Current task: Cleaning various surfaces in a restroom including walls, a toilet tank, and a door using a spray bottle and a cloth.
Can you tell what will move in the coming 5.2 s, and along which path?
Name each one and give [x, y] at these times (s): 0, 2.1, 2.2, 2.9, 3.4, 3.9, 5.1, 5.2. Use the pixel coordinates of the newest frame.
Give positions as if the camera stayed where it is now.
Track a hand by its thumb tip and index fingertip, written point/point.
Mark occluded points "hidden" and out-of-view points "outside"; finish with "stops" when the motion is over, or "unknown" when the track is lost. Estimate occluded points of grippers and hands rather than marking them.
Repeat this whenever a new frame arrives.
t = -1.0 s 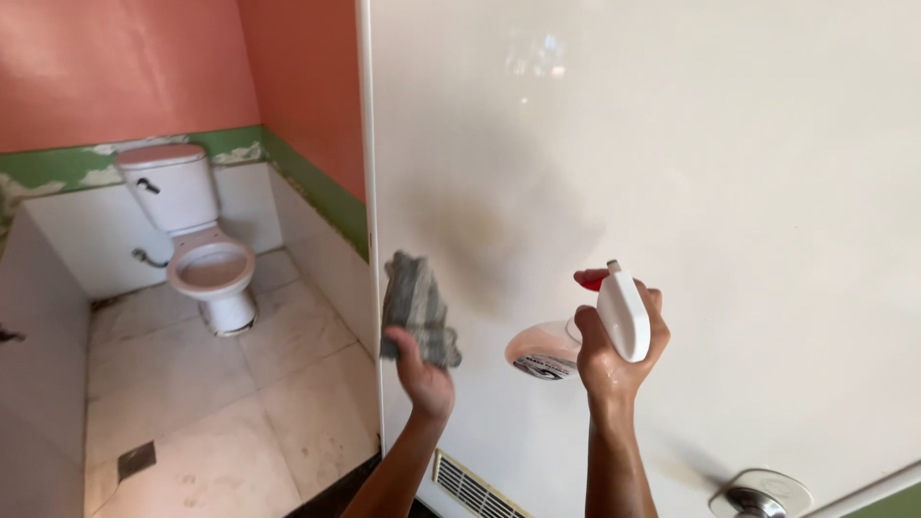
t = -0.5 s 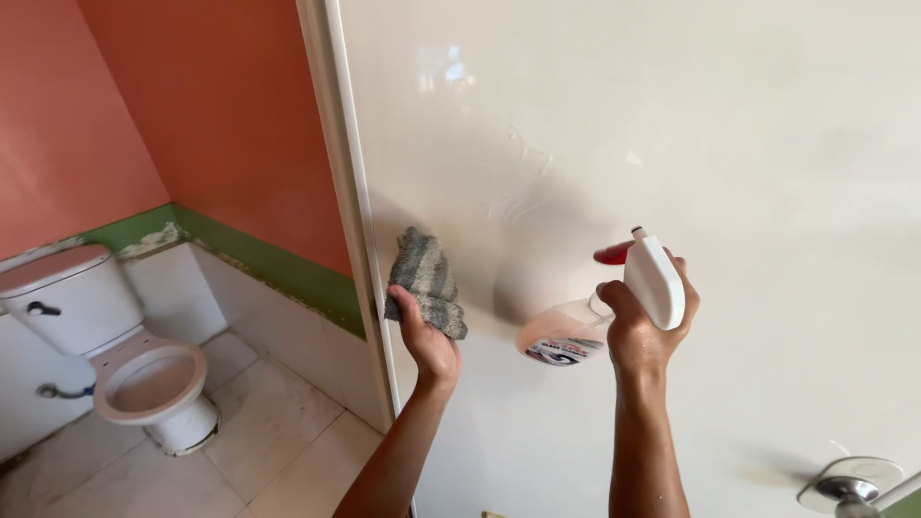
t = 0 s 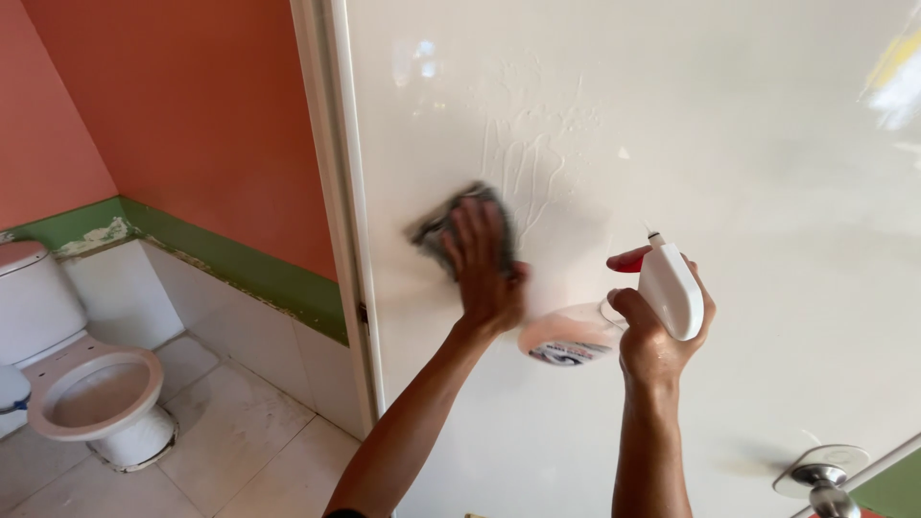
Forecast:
gray cleaning cloth: [462, 233] hidden [576, 94] [435, 204] [420, 283] [450, 395] [465, 382] [458, 348]
spray bottle with red trigger: [604, 317] [589, 341] [608, 339] [565, 399] [551, 469] [534, 487] [574, 515] [571, 514]
right hand: [622, 303]/[621, 278] [595, 320]/[599, 259] [620, 316]/[629, 253] [581, 383]/[582, 342] [553, 452]/[548, 414] [534, 468]/[528, 440] [577, 510]/[569, 476] [574, 508]/[566, 474]

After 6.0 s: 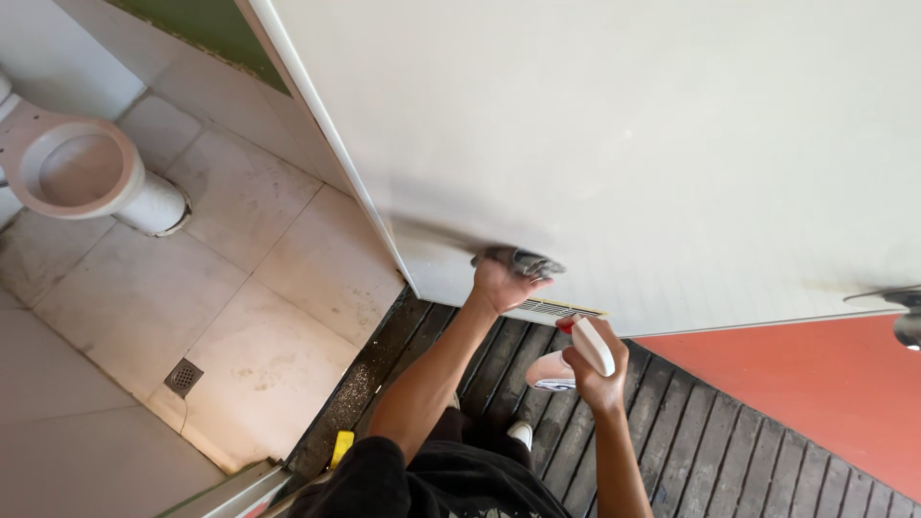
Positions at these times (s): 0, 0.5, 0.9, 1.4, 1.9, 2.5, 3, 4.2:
gray cleaning cloth: [520, 262] [421, 236] [502, 251] [332, 137] [341, 135] [420, 142] [458, 14] hidden
spray bottle with red trigger: [566, 361] [555, 351] [551, 351] [530, 336] [459, 292] [534, 274] [829, 224] outside
left hand: [491, 245]/[523, 243] [397, 223]/[428, 210] [475, 243]/[496, 242] [354, 148]/[300, 136] [390, 157]/[350, 117] [460, 169]/[461, 124] [532, 55]/outside unknown
right hand: [570, 354]/[567, 323] [560, 349]/[556, 320] [556, 343]/[552, 312] [534, 322]/[526, 290] [463, 273]/[450, 226] [544, 242]/[552, 195] [905, 194]/outside outside

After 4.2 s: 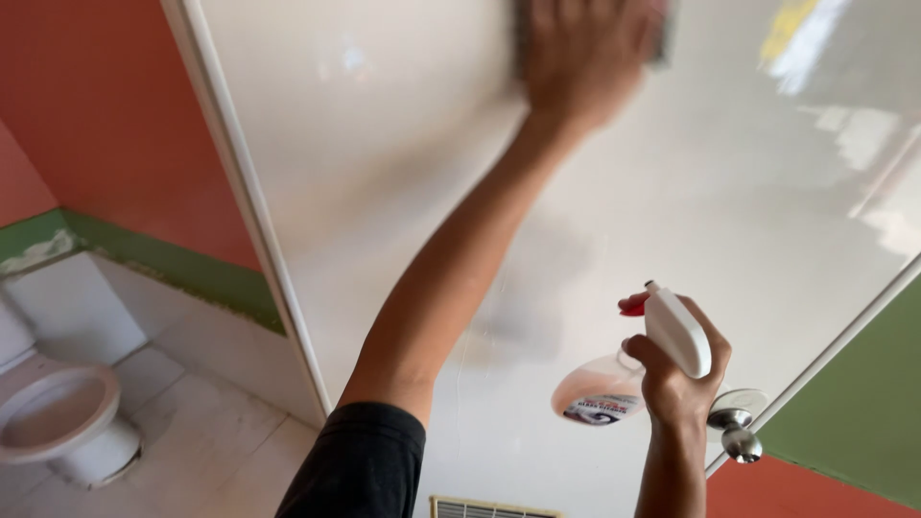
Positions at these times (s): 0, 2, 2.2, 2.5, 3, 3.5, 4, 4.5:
gray cleaning cloth: hidden [688, 71] [531, 131] [361, 196] [458, 271] [541, 334] [529, 368] [477, 376]
spray bottle with red trigger: [623, 367] [623, 309] [621, 330] [617, 417] [609, 422] [612, 457] [602, 465] [592, 479]
right hand: [630, 349]/[638, 297] [637, 264]/[648, 212] [638, 291]/[651, 240] [637, 383]/[656, 339] [621, 399]/[628, 353] [618, 430]/[623, 386] [611, 446]/[618, 409] [603, 457]/[605, 425]

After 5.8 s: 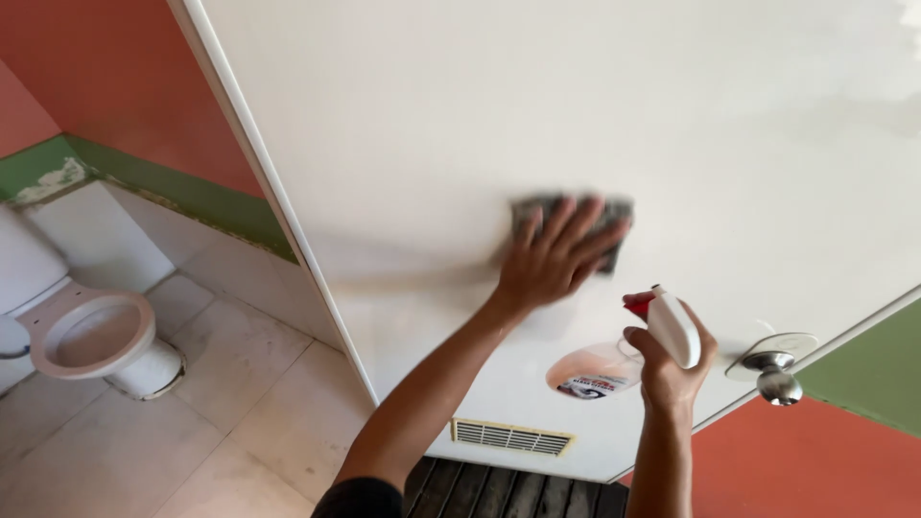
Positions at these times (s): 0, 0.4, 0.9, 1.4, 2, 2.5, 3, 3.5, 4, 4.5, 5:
gray cleaning cloth: [570, 233] [394, 265] [427, 205] [284, 57] [291, 45] outside outside outside outside outside [625, 37]
spray bottle with red trigger: [617, 355] [571, 376] [550, 363] [532, 348] [537, 334] [519, 283] [551, 282] [560, 246] [571, 274] [575, 274] [595, 324]
left hand: [598, 258]/[613, 222] [422, 276]/[406, 245] [464, 207]/[439, 168] [329, 66]/[282, 16] [338, 68]/[278, 18] outside [631, 10]/outside outside [767, 19]/outside outside [679, 68]/outside
right hand: [629, 332]/[648, 289] [578, 344]/[585, 301] [560, 335]/[570, 294] [549, 325]/[562, 283] [554, 311]/[570, 261] [528, 243]/[532, 184] [567, 243]/[582, 187] [571, 179]/[592, 116] [590, 233]/[611, 173] [596, 237]/[611, 176] [616, 287]/[635, 236]

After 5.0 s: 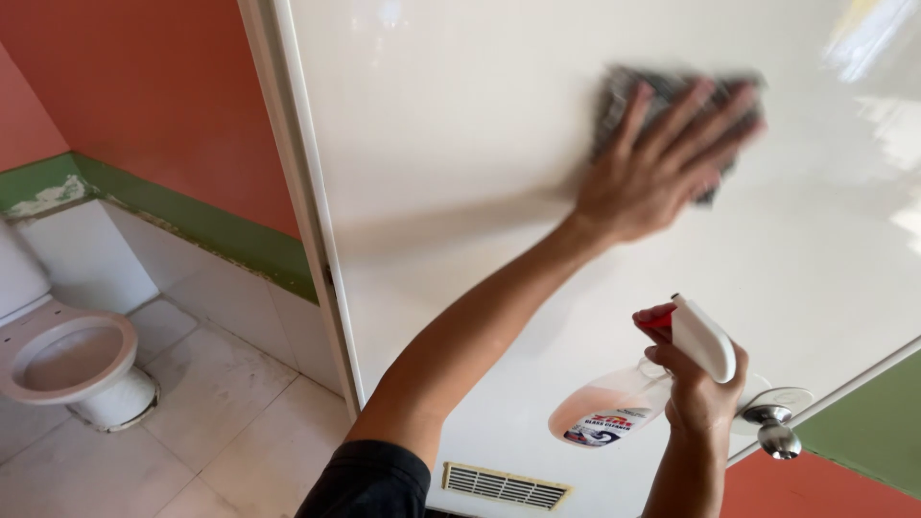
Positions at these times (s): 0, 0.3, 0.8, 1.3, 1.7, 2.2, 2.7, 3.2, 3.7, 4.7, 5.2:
gray cleaning cloth: [679, 129] [512, 88] [448, 190] [538, 236] [434, 281] [537, 340] [465, 328] [620, 324] [644, 301] [726, 299] [874, 200]
spray bottle with red trigger: [633, 384] [630, 394] [596, 424] [617, 436] [608, 444] [623, 453] [644, 454] [850, 430] [897, 375] [863, 366] [887, 334]
left hand: [725, 160]/[762, 103] [567, 124]/[569, 62] [500, 200]/[475, 157] [556, 279]/[571, 237] [471, 294]/[454, 262] [543, 358]/[570, 348] [489, 345]/[487, 321] [633, 343]/[664, 328] [666, 322]/[687, 295] [732, 312]/[771, 295] [893, 227]/outside
right hand: [655, 350]/[673, 302] [646, 363]/[657, 314] [606, 394]/[612, 352] [629, 406]/[638, 364] [620, 415]/[626, 372] [634, 425]/[641, 384] [659, 426]/[659, 391] [878, 421]/[891, 402] [920, 350]/outside [883, 339]/[888, 293] [903, 309]/[910, 259]

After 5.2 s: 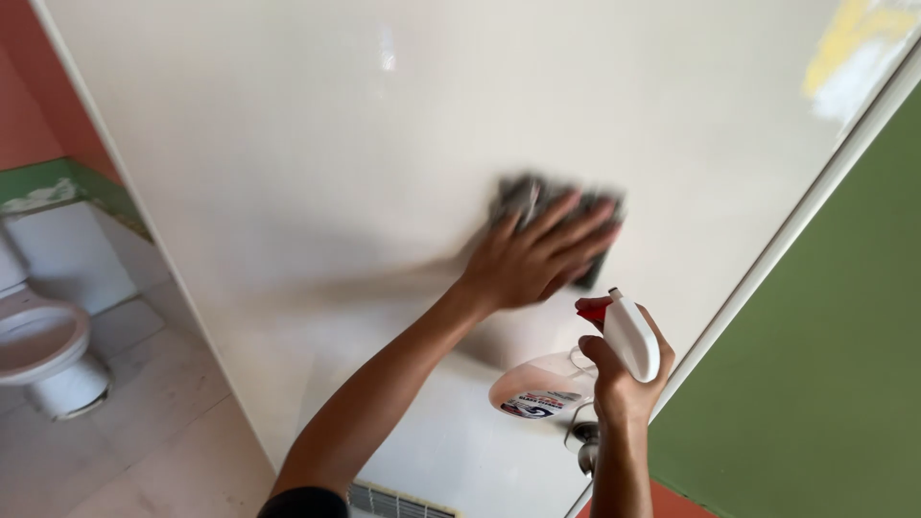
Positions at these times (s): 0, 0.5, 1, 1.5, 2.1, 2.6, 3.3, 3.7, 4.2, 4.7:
gray cleaning cloth: [557, 227] outside [389, 61] [586, 240] [543, 303] [442, 294] [409, 394] [541, 442] [373, 403] [489, 456]
spray bottle with red trigger: [568, 371] [553, 354] [593, 298] [590, 388] [551, 449] [558, 486] [543, 492] [561, 507] outside [544, 514]
left hand: [585, 256]/[611, 215] outside [442, 84]/[419, 28] [616, 276]/[636, 229] [572, 332]/[578, 301] [475, 319]/[451, 286] [424, 394]/[394, 389] [527, 423]/[555, 426] [350, 391]/[376, 391] [455, 439]/[496, 446]
right hand: [585, 345]/[602, 291] [567, 322]/[582, 285] [614, 254]/[635, 198] [608, 359]/[633, 319] [562, 436]/[567, 403] [569, 464]/[568, 436] [557, 473]/[557, 444] [570, 485]/[576, 454] [559, 499]/[563, 467] [553, 499]/[552, 468]

